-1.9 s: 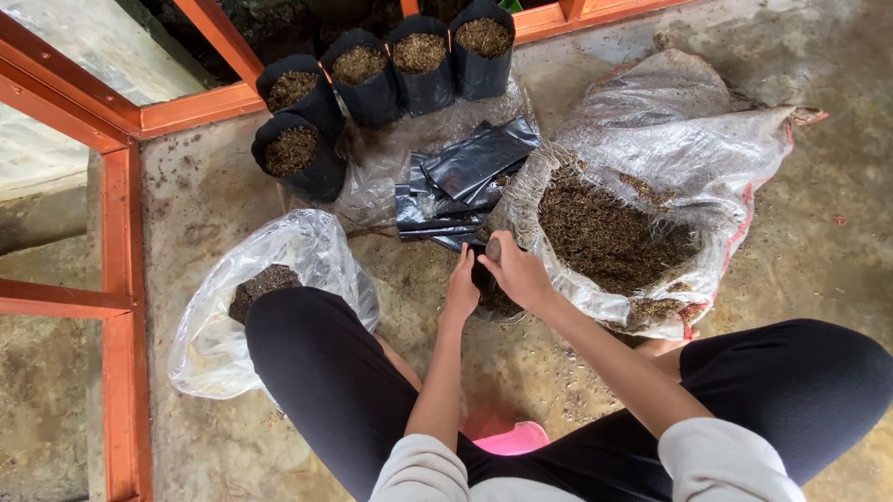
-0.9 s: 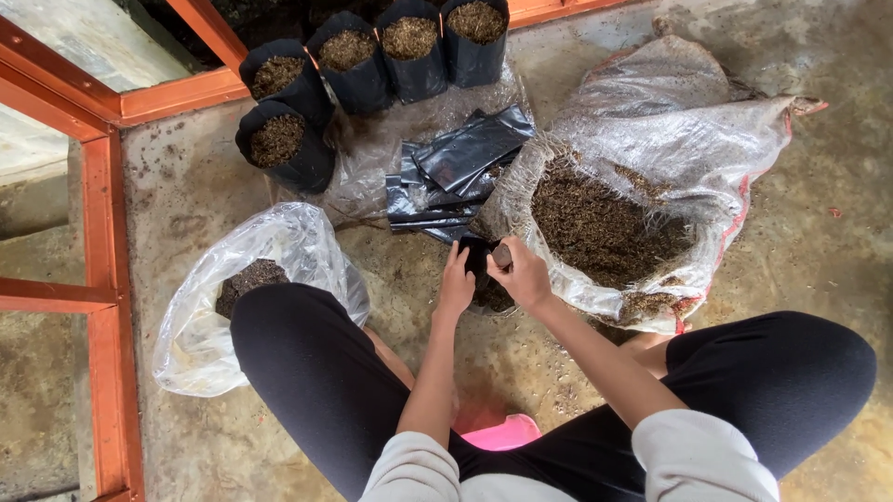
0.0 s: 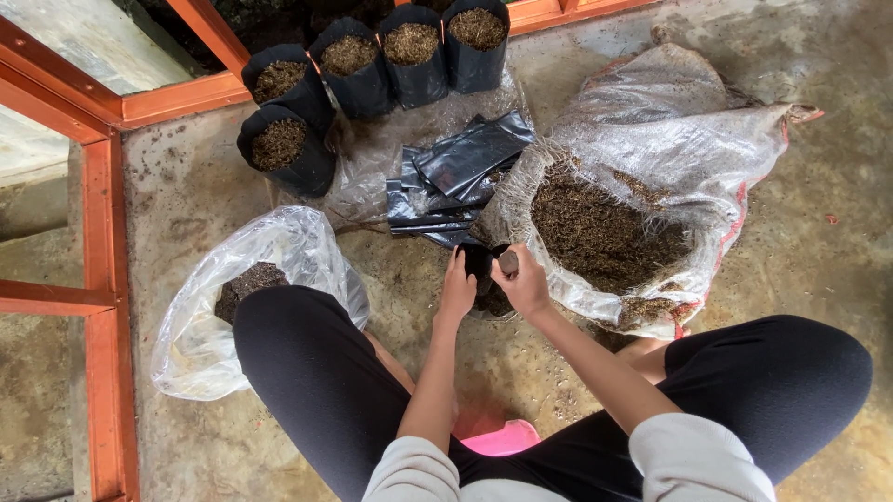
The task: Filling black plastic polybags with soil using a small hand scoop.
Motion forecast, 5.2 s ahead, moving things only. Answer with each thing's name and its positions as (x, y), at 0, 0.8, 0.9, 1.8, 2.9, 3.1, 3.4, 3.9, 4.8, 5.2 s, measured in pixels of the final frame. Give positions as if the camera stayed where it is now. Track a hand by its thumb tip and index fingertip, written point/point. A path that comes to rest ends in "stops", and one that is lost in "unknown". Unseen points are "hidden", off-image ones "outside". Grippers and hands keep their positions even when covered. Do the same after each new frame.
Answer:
left hand: (471, 276)/(462, 251) (473, 275)/(463, 253) (472, 276)/(463, 252) (461, 280)/(461, 250) (462, 278)/(469, 248) (461, 280)/(469, 247) (463, 281)/(468, 247) (466, 277)/(466, 247) (466, 280)/(460, 248) (454, 289)/(456, 264)
right hand: (491, 265)/(504, 258) (492, 263)/(505, 256) (491, 263)/(504, 256) (475, 257)/(489, 255) (507, 286)/(509, 291) (515, 288)/(517, 296) (521, 287)/(518, 294) (522, 290)/(522, 297) (520, 269)/(526, 281) (523, 269)/(532, 275)

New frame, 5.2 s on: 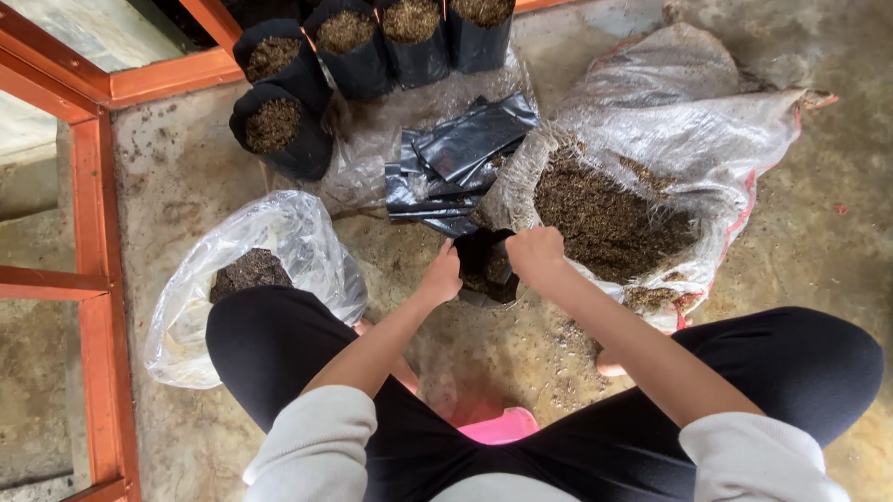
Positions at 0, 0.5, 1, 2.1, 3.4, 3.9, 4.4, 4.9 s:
small blue hand scoop: (502, 255) (502, 270) (488, 266) (495, 254) (502, 277) (504, 269) (508, 261) (497, 261)
left hand: (453, 279)/(455, 254) (458, 287)/(460, 249) (456, 284)/(461, 242) (453, 282)/(460, 250) (451, 286)/(466, 250) (453, 283)/(455, 255) (452, 283)/(455, 257) (453, 283)/(453, 278)
right hand: (524, 260)/(534, 266) (523, 269)/(531, 280) (510, 276)/(521, 281) (511, 274)/(521, 267) (520, 287)/(525, 276) (518, 279)/(526, 261) (521, 273)/(533, 262) (509, 276)/(523, 270)

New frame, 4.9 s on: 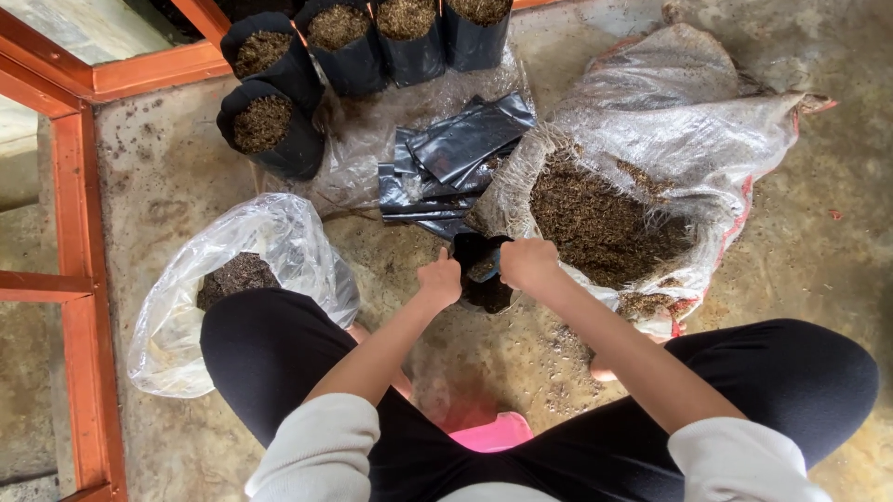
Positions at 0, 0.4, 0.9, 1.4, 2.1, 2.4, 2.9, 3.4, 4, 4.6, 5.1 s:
small blue hand scoop: (493, 265) (497, 275) (549, 235) (603, 210) (556, 225) (592, 222) (558, 201) (608, 244) (567, 262) (562, 254) (538, 239)
left hand: (448, 286)/(448, 281) (446, 288)/(454, 246) (475, 263)/(477, 237) (487, 263)/(489, 230) (501, 261)/(507, 231) (518, 238)/(520, 209) (501, 201)/(494, 177) (492, 207)/(484, 181) (503, 204)/(500, 184) (509, 205)/(506, 190) (514, 205)/(512, 191)
right hand: (505, 280)/(519, 274) (521, 294)/(523, 294) (571, 248)/(607, 255) (601, 245)/(622, 245) (557, 257)/(573, 257) (585, 257)/(602, 257) (568, 235)/(579, 232) (641, 272)/(646, 264) (596, 286)/(598, 276) (593, 284)/(591, 264) (558, 271)/(556, 257)

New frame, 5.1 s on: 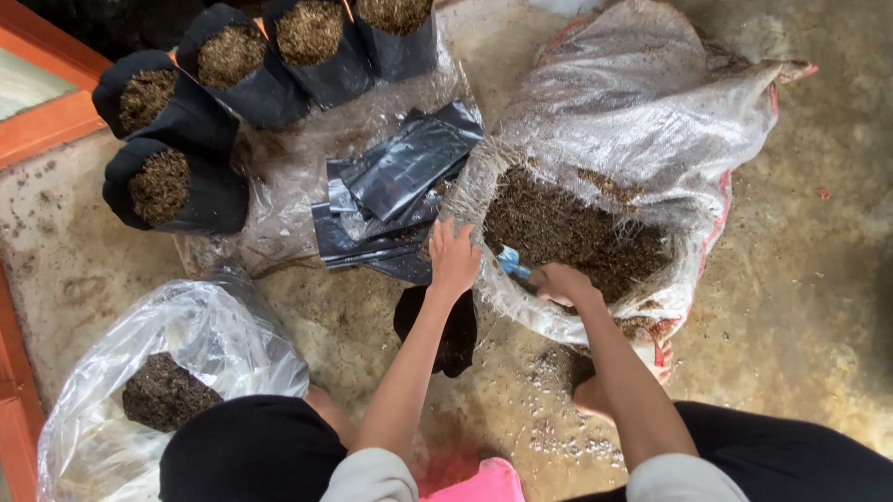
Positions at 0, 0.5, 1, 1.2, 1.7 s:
small blue hand scoop: (511, 262) (507, 255) (562, 221) (568, 196) (539, 240)
right hand: (537, 297)/(534, 279) (531, 285)/(531, 268) (599, 236)/(599, 218) (600, 232)/(608, 219) (571, 270)/(572, 259)

